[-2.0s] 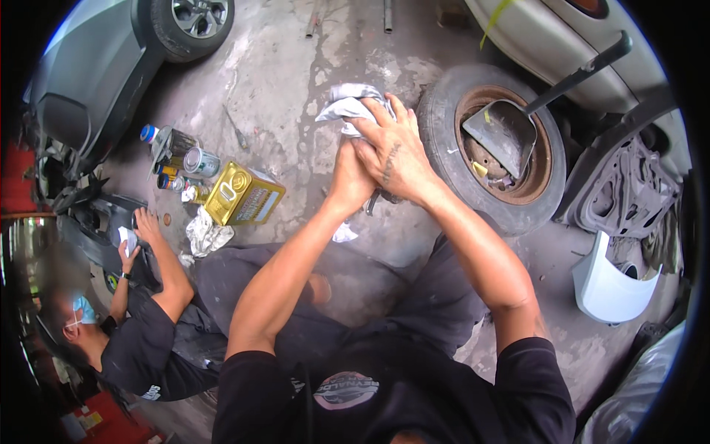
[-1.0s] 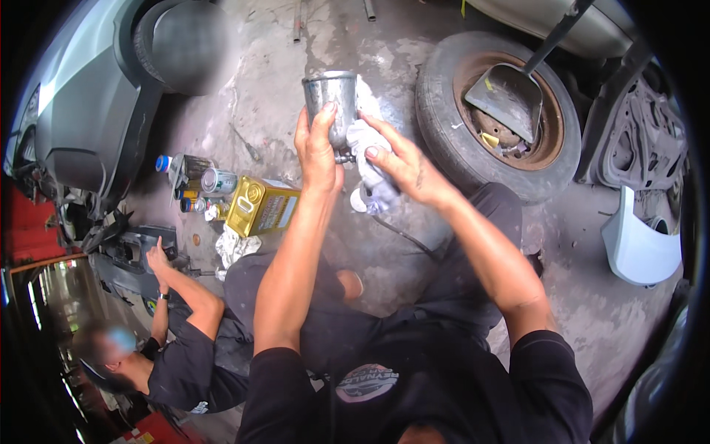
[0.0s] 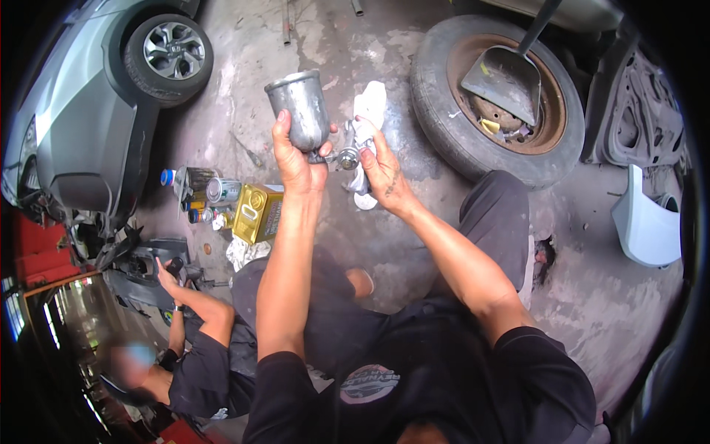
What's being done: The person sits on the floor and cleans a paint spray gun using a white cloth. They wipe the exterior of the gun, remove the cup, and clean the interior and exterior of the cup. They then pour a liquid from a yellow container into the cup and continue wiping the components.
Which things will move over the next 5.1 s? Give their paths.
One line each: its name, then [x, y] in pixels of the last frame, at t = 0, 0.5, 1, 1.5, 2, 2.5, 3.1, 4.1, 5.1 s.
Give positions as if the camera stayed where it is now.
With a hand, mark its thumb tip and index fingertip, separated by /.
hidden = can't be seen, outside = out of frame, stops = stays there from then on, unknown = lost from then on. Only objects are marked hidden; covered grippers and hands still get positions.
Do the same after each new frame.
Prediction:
metal paint spray gun with cup: [319, 135] [317, 138] [322, 134] [322, 137] [329, 136] [334, 137] [337, 137] [360, 122] [370, 119]
white cleaning cloth: [368, 122] [353, 104] [374, 139] [356, 147] [361, 149] [376, 177] [397, 166] [391, 171] [360, 142]
left hand: [277, 109]/[305, 100] [267, 119]/[302, 103] [268, 112]/[298, 103] [283, 108]/[299, 109] [292, 107]/[306, 112] [293, 104]/[309, 102] [292, 97]/[314, 99] [360, 137]/[375, 141] [336, 148]/[352, 133]
right hand: [363, 146]/[359, 125] [359, 125]/[355, 102] [363, 172]/[364, 144] [353, 154]/[356, 137] [352, 161]/[348, 142] [370, 170]/[353, 153] [391, 158]/[378, 150] [374, 152]/[375, 152] [369, 162]/[370, 143]

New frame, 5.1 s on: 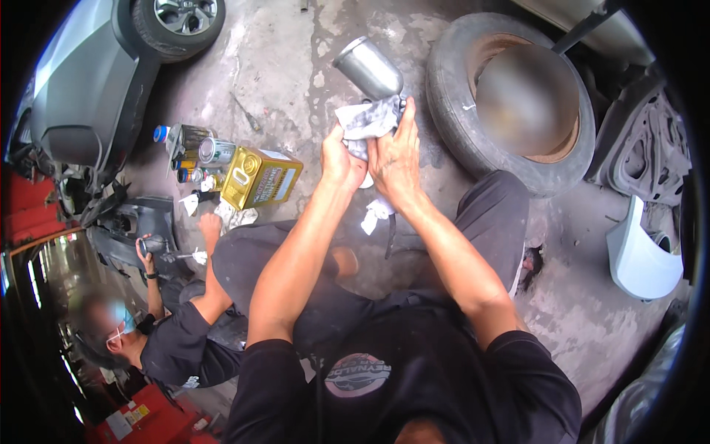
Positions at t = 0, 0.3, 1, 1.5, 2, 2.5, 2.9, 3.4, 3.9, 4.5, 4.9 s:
metal paint spray gun with cup: [383, 98] [373, 111] [354, 125] [364, 115] [354, 108] [344, 98] [351, 102] [346, 104] [360, 97] [377, 103] [411, 109]
white cleaning cloth: [368, 120] [360, 136] [345, 104] [381, 116] [349, 104] [327, 120] [333, 128] [344, 140] [337, 119] [369, 126] [422, 140]
left hand: [342, 122]/[361, 109] [337, 138]/[351, 125] [329, 153]/[347, 142] [340, 130]/[357, 121] [336, 117]/[355, 105] [325, 117]/[343, 104] [331, 121]/[346, 108] [312, 119]/[341, 104] [318, 122]/[353, 107] [333, 128]/[368, 107] [383, 157]/[384, 112]
right hand: [375, 142]/[379, 122] [374, 161]/[370, 144] [349, 153]/[347, 144] [359, 145]/[365, 127] [360, 126]/[353, 100] [339, 131]/[334, 115] [341, 144]/[338, 130] [361, 158]/[347, 138] [352, 130]/[340, 115] [362, 128]/[380, 115] [422, 127]/[417, 118]

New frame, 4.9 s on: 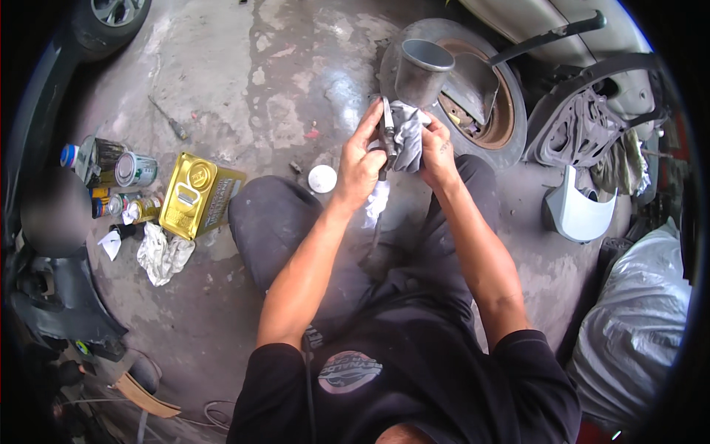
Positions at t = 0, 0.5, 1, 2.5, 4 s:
metal paint spray gun with cup: [405, 102] [417, 110] [403, 126] [378, 123] [379, 126]
white cleaning cloth: [408, 133] [407, 134] [421, 145] [401, 151] [403, 164]
left hand: [381, 151]/[380, 104] [394, 158]/[401, 116] [378, 122]/[375, 114] [368, 128]/[360, 122] [350, 119]/[349, 111]
right hand: [410, 120]/[401, 112] [394, 142]/[403, 117] [413, 141]/[410, 125] [403, 157]/[391, 136] [389, 177]/[384, 153]

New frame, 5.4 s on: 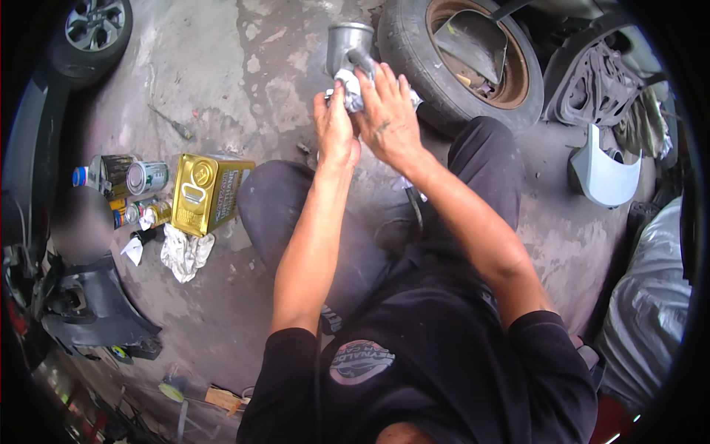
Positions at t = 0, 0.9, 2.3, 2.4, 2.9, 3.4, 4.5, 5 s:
metal paint spray gun with cup: [353, 69] [334, 67] [340, 73] [325, 73] [324, 74] [331, 79] [340, 87] [385, 97]
white cleaning cloth: [357, 91] [346, 82] [371, 90] [356, 81] [362, 83] [370, 101] [416, 93] [375, 45]
left hand: [335, 84]/[339, 89] [309, 85]/[338, 71] [322, 82]/[342, 80] [309, 78]/[323, 77] [307, 82]/[324, 81] [299, 85]/[316, 86] [299, 84]/[320, 84] [360, 94]/[364, 93]
right hand: [359, 107]/[361, 69] [338, 112]/[328, 81] [380, 103]/[383, 85] [360, 85]/[360, 66] [372, 66]/[378, 52] [372, 94]/[380, 81] [435, 75]/[417, 66] [373, 61]/[377, 23]

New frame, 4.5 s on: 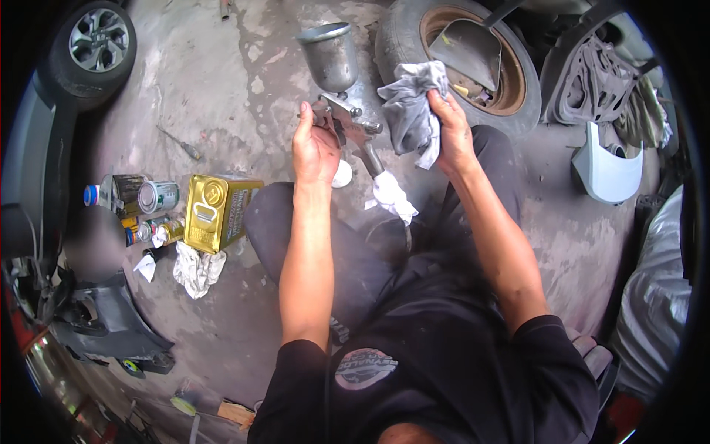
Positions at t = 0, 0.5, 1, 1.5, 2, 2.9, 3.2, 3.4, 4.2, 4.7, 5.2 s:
metal paint spray gun with cup: [342, 107] [385, 115] [383, 117] [346, 106] [347, 96] [367, 116] [389, 113] [344, 130] [347, 133] [345, 127] [329, 121]
white cleaning cloth: [414, 109] [372, 65] [410, 75] [337, 75] [327, 62] [322, 77] [340, 73] [296, 94] [356, 60] [357, 73] [354, 87]
left hand: [304, 106]/[323, 105] [360, 113]/[365, 112] [340, 99]/[366, 84] [342, 93]/[320, 90] [334, 88]/[320, 84] [328, 75]/[345, 70] [356, 76]/[375, 79] [316, 94]/[327, 82] [292, 100]/[329, 89] [285, 99]/[318, 84] [340, 115]/[314, 87]
right hand: [431, 90]/[413, 82] [371, 81]/[373, 43] [407, 81]/[395, 52] [336, 100]/[350, 62] [343, 88]/[334, 50] [341, 92]/[319, 66] [339, 66]/[317, 51] [339, 102]/[288, 106] [367, 78]/[353, 54] [355, 62]/[327, 72] [354, 90]/[343, 74]

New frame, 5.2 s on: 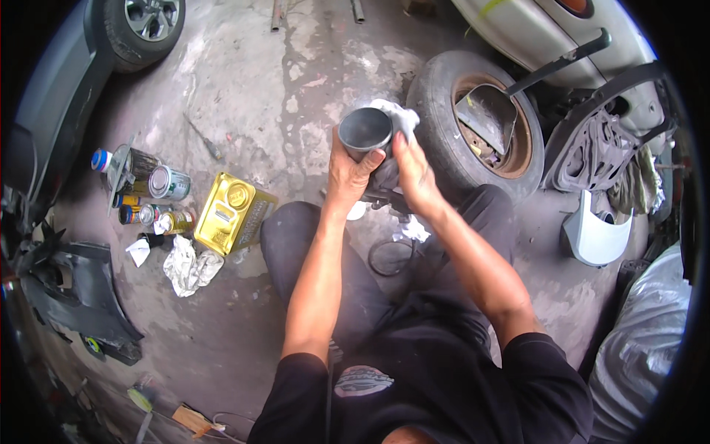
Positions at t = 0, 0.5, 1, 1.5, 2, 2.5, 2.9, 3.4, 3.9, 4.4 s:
metal paint spray gun with cup: [369, 155] [360, 159] [356, 194] [350, 177] [343, 166] [345, 173] [331, 189] [334, 190] [349, 169] [363, 171]
white cleaning cloth: [396, 131] [381, 161] [361, 116] [386, 156] [344, 197] [334, 204] [388, 212] [370, 196] [369, 190] [386, 194]
left hand: [387, 153]/[361, 122] [370, 154]/[364, 122] [331, 133]/[347, 115] [285, 136]/[338, 114] [276, 143]/[328, 115] [276, 146]/[333, 114] [239, 154]/[312, 109] [253, 157]/[322, 112] [330, 126]/[313, 109] [376, 145]/[341, 119]
right hand: [399, 134]/[387, 117] [393, 131]/[375, 122] [358, 157]/[352, 128] [393, 179]/[391, 148] [350, 230]/[343, 206] [337, 224]/[332, 198] [393, 226]/[392, 213] [368, 219]/[361, 205] [365, 223]/[363, 201] [383, 226]/[379, 212]

